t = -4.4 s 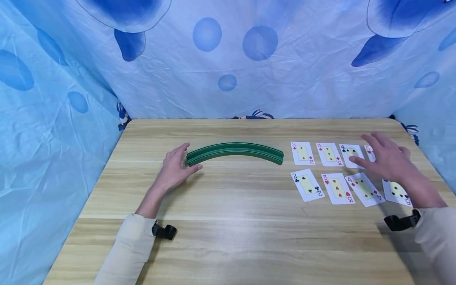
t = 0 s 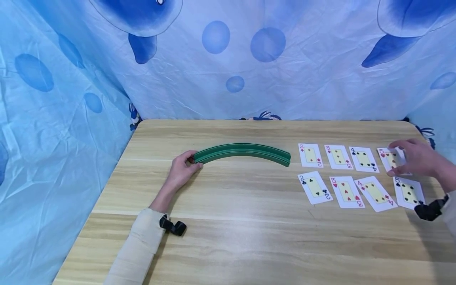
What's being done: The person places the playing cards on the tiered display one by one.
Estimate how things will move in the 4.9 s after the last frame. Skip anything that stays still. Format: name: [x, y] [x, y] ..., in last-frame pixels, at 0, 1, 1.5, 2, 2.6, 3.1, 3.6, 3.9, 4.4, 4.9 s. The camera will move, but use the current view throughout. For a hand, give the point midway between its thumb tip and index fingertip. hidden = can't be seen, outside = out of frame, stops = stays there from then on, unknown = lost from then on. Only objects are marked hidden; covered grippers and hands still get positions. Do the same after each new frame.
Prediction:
five of hearts playing card: hidden [405, 158] [406, 160] [407, 155] [393, 144] [365, 139] [340, 139] [323, 138] [296, 137] [273, 134]

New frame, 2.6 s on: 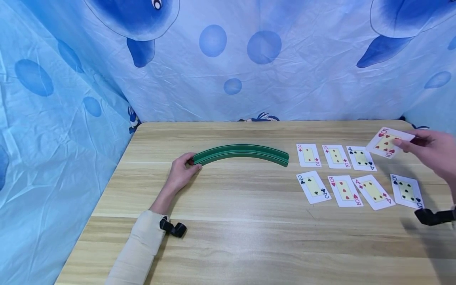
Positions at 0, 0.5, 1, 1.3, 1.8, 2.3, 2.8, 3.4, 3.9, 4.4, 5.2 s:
five of hearts playing card: [389, 142] [362, 138] [337, 139] [321, 137] [294, 136] [271, 134] [251, 131] [231, 136] [219, 137] [210, 140] [206, 144]
right hand: [398, 140] [370, 134] [343, 135] [325, 133] [296, 132] [273, 129] [252, 126] [231, 131] [217, 131] [208, 135] [204, 139]

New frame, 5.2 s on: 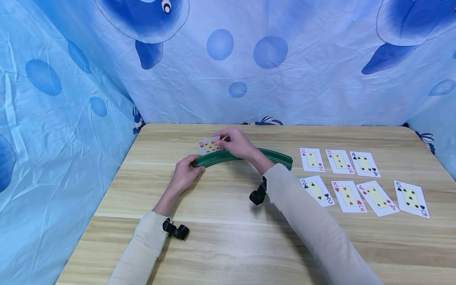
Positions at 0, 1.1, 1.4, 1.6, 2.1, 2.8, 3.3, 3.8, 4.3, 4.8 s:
right hand: [209, 141] [233, 140] [248, 141] [263, 142] [301, 146] [341, 155] [384, 161] [410, 174] [413, 184] [406, 192]

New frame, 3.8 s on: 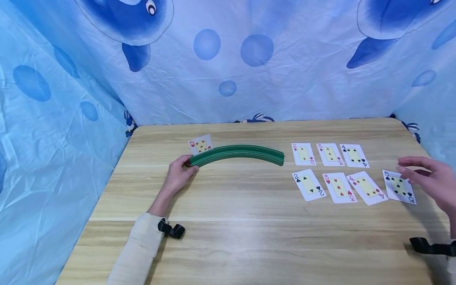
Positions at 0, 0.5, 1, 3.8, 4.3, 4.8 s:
right hand: [397, 164] [401, 174] [394, 182] unknown

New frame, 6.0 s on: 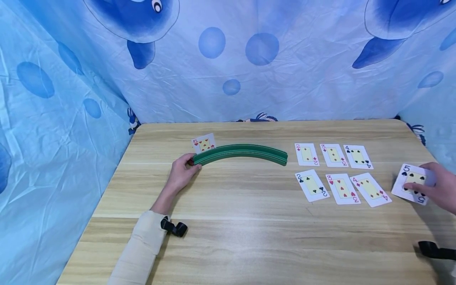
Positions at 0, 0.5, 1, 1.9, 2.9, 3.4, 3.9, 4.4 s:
five of spades playing card: [410, 180] [409, 178] [395, 168] [347, 151] [287, 150] [265, 152] [246, 151] [230, 150]

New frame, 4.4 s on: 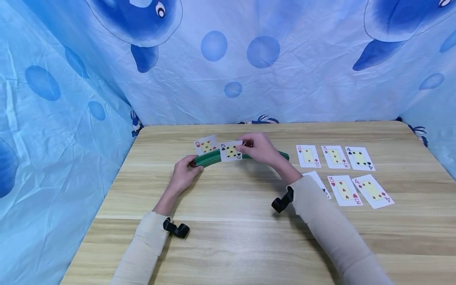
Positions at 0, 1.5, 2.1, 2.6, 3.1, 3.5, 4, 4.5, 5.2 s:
five of spades playing card: [232, 151] [208, 154] stops
right hand: [231, 147] [207, 149] [206, 151] [211, 146] [226, 143] [240, 145] [262, 149] [291, 148] [328, 146]

